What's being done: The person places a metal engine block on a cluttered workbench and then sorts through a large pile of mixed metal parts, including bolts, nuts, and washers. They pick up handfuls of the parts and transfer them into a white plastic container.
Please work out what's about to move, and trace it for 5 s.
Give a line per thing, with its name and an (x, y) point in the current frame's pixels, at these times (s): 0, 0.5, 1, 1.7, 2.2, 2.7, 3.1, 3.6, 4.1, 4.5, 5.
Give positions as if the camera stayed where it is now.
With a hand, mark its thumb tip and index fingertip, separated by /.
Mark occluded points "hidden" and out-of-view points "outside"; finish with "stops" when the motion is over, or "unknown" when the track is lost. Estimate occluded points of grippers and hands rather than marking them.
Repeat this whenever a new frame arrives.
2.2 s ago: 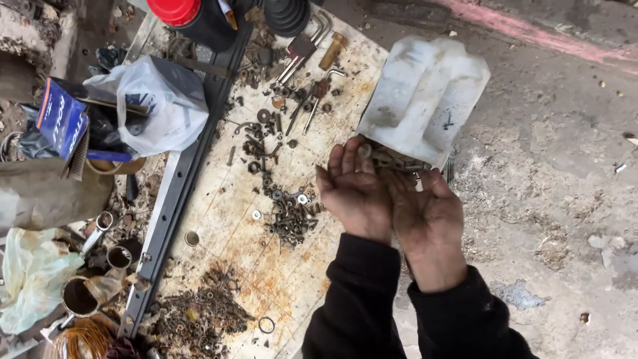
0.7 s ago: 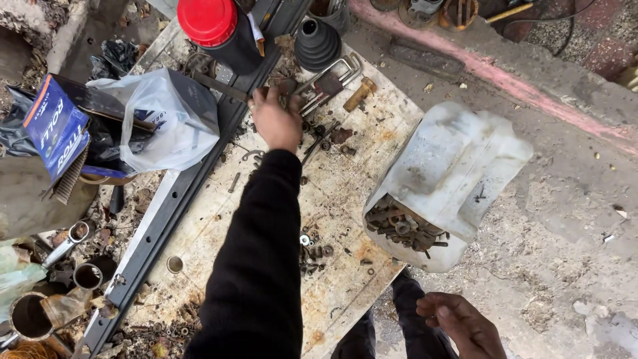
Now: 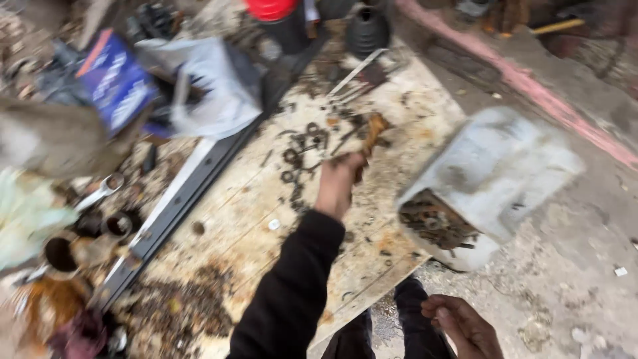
large rusty bolt: (373, 135) (150, 334) hidden hidden hidden hidden hidden hidden hidden hidden hidden
thin dark metal rod: (346, 138) (346, 138) (346, 138) (346, 138) (346, 138) (346, 138) (346, 138) (346, 138) (346, 138) (349, 140) (366, 151)
bunch of mixed bolts, nuts and washers: (314, 237) (314, 237) (314, 237) (315, 242) (323, 214) (291, 226) (314, 203) stops
left hand: (358, 156)/(365, 160) (162, 346)/(167, 343) (111, 296)/(115, 292) (325, 280)/(310, 242) (316, 220)/(324, 207) (268, 222)/(275, 219) (419, 226)/(426, 226) (381, 242)/(373, 235) (340, 192)/(332, 168) (339, 136)/(339, 117) (349, 172)/(350, 162)

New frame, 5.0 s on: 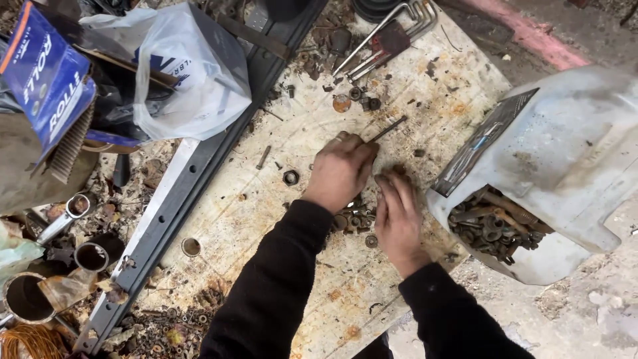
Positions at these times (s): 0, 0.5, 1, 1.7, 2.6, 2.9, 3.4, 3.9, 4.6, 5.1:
handful of dark nuts: (371, 104) (371, 104) (371, 104) (371, 104) (370, 103) (372, 104) (376, 114) (381, 125) (368, 184) (547, 274)
left hand: (369, 158)/(370, 146) (399, 189)/(397, 177) (301, 91)/(299, 80) (333, 119)/(334, 114) (308, 75)/(300, 64) (305, 53)/(304, 55) (307, 60)/(303, 55) (321, 55)/(314, 51) (344, 127)/(337, 118) (484, 226)/(478, 219)
right hand: (383, 191)/(379, 176) (388, 225)/(390, 212) (373, 184)/(389, 160) (370, 194)/(373, 181) (367, 116)/(380, 100) (368, 116)/(381, 106) (350, 130)/(364, 116) (372, 100)/(371, 111) (385, 163)/(363, 172) (573, 269)/(541, 248)

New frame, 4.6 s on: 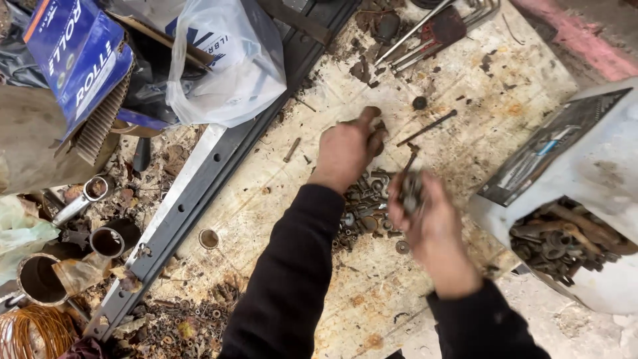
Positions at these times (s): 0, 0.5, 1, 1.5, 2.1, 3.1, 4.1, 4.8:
handful of dark nuts: (411, 192) (625, 310) hidden hidden hidden hidden hidden hidden
bunch of mixed bolts, nuts and washers: (367, 209) (367, 209) (367, 209) (367, 209) (367, 209) (378, 233) (347, 244) (374, 249)
left hand: (385, 129)/(375, 118) (558, 252)/(546, 242) (434, 142)/(437, 134) (565, 246)/(560, 243) (451, 149)/(459, 145) (350, 188)/(327, 167) (327, 225)/(326, 204) (390, 260)/(383, 215)
right hand: (429, 170)/(403, 179) outside/(615, 279) outside/(624, 311) (481, 358)/(476, 342) outside/(451, 356) (399, 198)/(409, 172) (375, 228)/(363, 202) (397, 254)/(396, 225)

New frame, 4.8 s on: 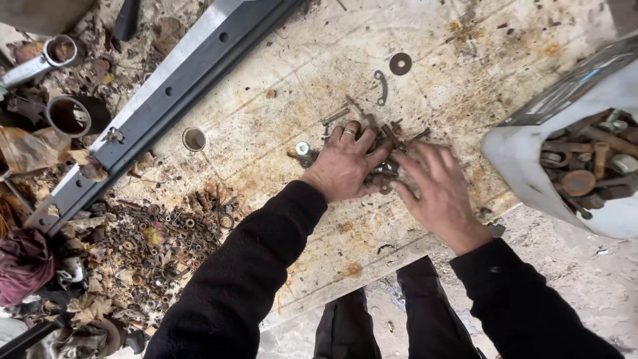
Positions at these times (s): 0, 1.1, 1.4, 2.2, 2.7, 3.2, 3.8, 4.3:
long thin bolt: (382, 129) (382, 129) (382, 129) (387, 140) (427, 180) hidden hidden hidden
bunch of mixed bolts, nuts and washers: (379, 165) outside outside hidden hidden hidden hidden hidden
handful of small nuts and washers: hidden (351, 178) (351, 178) (351, 178) (351, 178) (351, 178) (351, 178) (325, 178)
left hand: (386, 188)/(389, 140) (611, 167)/(599, 156) (626, 190)/(629, 144) (411, 140)/(407, 145) (520, 195)/(530, 196) (321, 91)/(329, 96) (124, 95)/(134, 97) (334, 194)/(333, 172)
right hand: (395, 181)/(402, 150) (608, 212)/(619, 200) outside (486, 270)/(487, 257) (511, 286)/(502, 268) (499, 311)/(492, 296) (462, 279)/(459, 263) (417, 262)/(418, 244)

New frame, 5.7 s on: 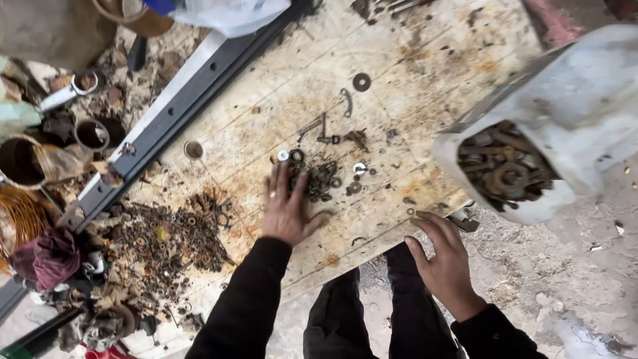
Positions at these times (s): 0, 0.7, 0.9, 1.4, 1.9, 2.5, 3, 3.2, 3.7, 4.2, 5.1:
handful of small nuts and washers: (313, 177) (312, 156) (299, 163) (485, 176) (518, 166) hidden hidden hidden hidden hidden hidden
handful of small bolts and nuts: hidden hidden hidden hidden (320, 142) (320, 142) (320, 142) (320, 142) (320, 142) (320, 142) (340, 150)
left hand: (331, 212)/(305, 169) (317, 153)/(315, 136) (292, 154)/(290, 140) (488, 166)/(489, 155) (541, 203)/(543, 166) (305, 139)/(303, 130) (326, 105)/(317, 111) (319, 108)/(315, 120) (331, 127)/(323, 125) (291, 142)/(282, 146) (255, 148)/(263, 149)
right hand: (408, 240)/(415, 222) (393, 270)/(398, 251) (399, 270)/(404, 251) (465, 250)/(467, 234) (567, 239)/(558, 211) (406, 225)/(410, 205) (384, 138)/(386, 120) (386, 135)/(386, 125) (352, 106)/(361, 102) (355, 118)/(359, 109) (343, 128)/(339, 146)

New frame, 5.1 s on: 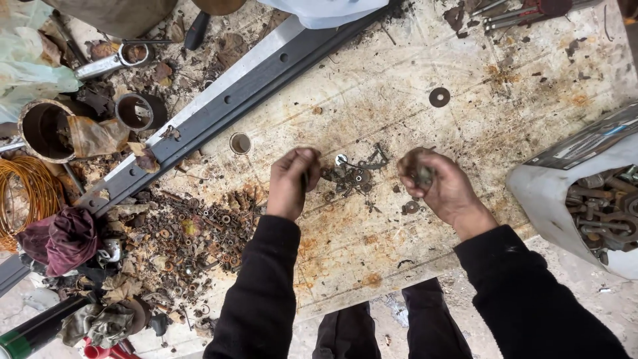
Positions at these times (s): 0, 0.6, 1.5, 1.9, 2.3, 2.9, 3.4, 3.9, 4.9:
handful of small bolts and nuts: (421, 176) (396, 169) (385, 196) (358, 178) (356, 181) (506, 306) outside hidden hidden
left hand: (313, 156)/(318, 158) (308, 180)/(315, 184) (321, 180)/(320, 171) (307, 199)/(311, 196) (332, 196)/(325, 196) (413, 247)/(424, 242) (625, 241)/(620, 192) (417, 111)/(427, 92) (417, 156)/(394, 166)
right hand: (421, 151)/(410, 168) (392, 159)/(386, 169) (381, 177)/(373, 185) (355, 185)/(370, 168) (353, 189)/(364, 169) (499, 269)/(507, 273) outside (560, 287)/(567, 269) (433, 175)/(447, 167)

